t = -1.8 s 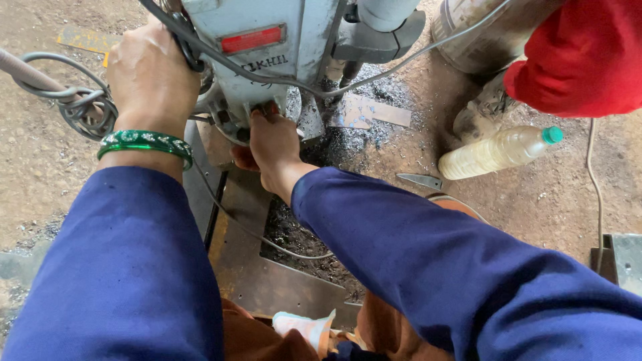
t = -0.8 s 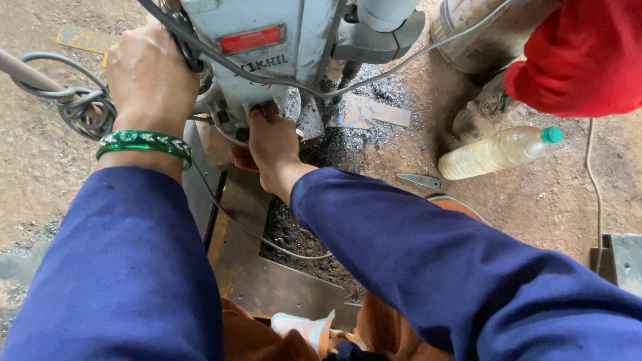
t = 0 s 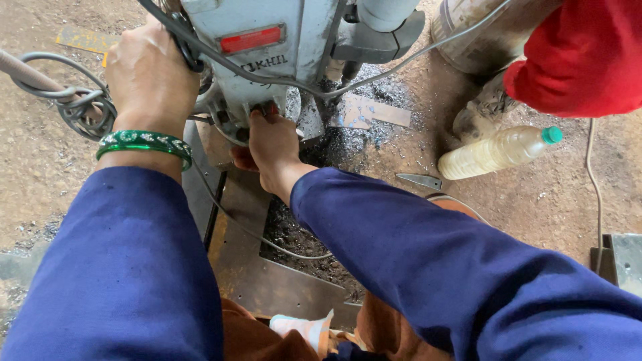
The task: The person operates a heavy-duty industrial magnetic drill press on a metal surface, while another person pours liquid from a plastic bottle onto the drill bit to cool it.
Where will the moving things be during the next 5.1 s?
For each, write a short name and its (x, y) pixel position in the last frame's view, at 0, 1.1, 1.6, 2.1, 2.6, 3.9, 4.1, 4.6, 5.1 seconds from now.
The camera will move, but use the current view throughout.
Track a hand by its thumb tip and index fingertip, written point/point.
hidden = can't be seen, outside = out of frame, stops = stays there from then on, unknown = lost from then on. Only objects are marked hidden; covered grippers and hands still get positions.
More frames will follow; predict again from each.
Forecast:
left hand: (179, 51)/(166, 37) (184, 51)/(170, 43) (183, 54)/(171, 44) (182, 53)/(171, 47) (182, 52)/(172, 44) (182, 55)/(170, 49) (180, 53)/(168, 45) (183, 64)/(167, 60) (123, 63)/(98, 61)
right hand: (255, 111)/(250, 116) (256, 112)/(248, 116) (256, 112)/(250, 117) (255, 110)/(248, 114) (256, 112)/(248, 116) (253, 114)/(246, 118) (255, 112)/(247, 116) (232, 125)/(231, 121) (424, 201)/(417, 187)

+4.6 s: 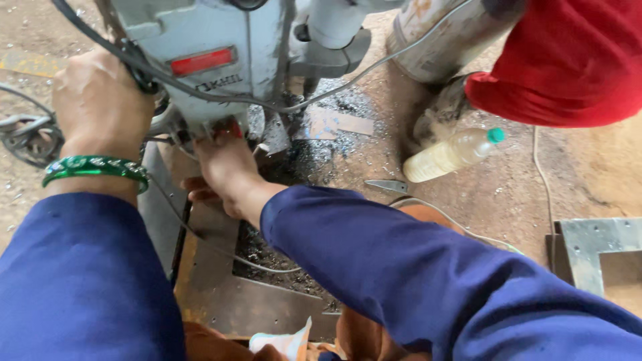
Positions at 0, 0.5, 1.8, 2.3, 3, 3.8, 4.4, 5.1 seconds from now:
plastic bottle with green cap: (450, 154) (450, 154) (379, 167) (379, 168) (376, 166) (401, 154) (401, 136) (406, 108)
left hand: (140, 81)/(124, 78) (77, 84)/(51, 84) (161, 55)/(141, 52) (160, 55)/(142, 56) (156, 41)/(138, 41) (146, 47)/(127, 46) (153, 53)/(129, 46) (118, 61)/(113, 52)
right hand: (196, 139)/(196, 135) (394, 202)/(388, 188) (352, 173)/(359, 162) (352, 169)/(364, 162) (351, 167)/(360, 161) (384, 169)/(398, 139) (396, 160)/(408, 137) (187, 90)/(185, 99)

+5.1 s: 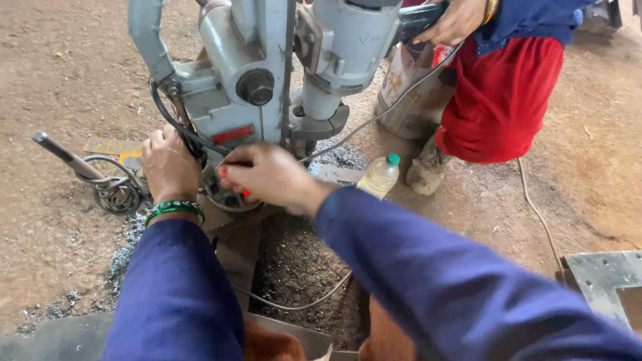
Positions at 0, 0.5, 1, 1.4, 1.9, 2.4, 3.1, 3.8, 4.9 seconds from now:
left hand: (179, 144)/(176, 137) (190, 148)/(188, 138) (179, 134)/(178, 132) (188, 144)/(180, 139) (187, 146)/(183, 146) (190, 145)/(188, 142) stops
right hand: (225, 172)/(223, 175) (258, 176)/(251, 184) (246, 177)/(238, 182) (247, 178)/(245, 177) (250, 177)/(246, 174) (245, 174)/(246, 175) stops

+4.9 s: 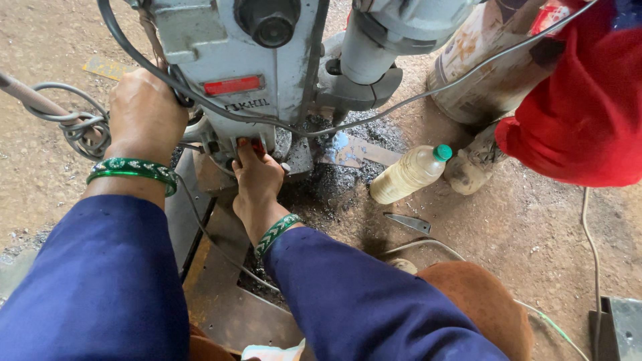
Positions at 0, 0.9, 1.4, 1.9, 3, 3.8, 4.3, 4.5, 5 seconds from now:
left hand: (179, 95)/(175, 90) (180, 94)/(177, 89) (178, 96)/(175, 95) (183, 92)/(179, 86) (187, 89)/(175, 88) (186, 93)/(179, 87) (191, 84)/(178, 81) (192, 94)/(180, 81) (191, 88)/(179, 80)
right hand: (244, 142)/(242, 144) (244, 140)/(243, 143) (247, 141)/(247, 138) (257, 143)/(249, 140) (257, 143)/(248, 139) (254, 139)/(250, 137) (248, 138)/(247, 137) stops

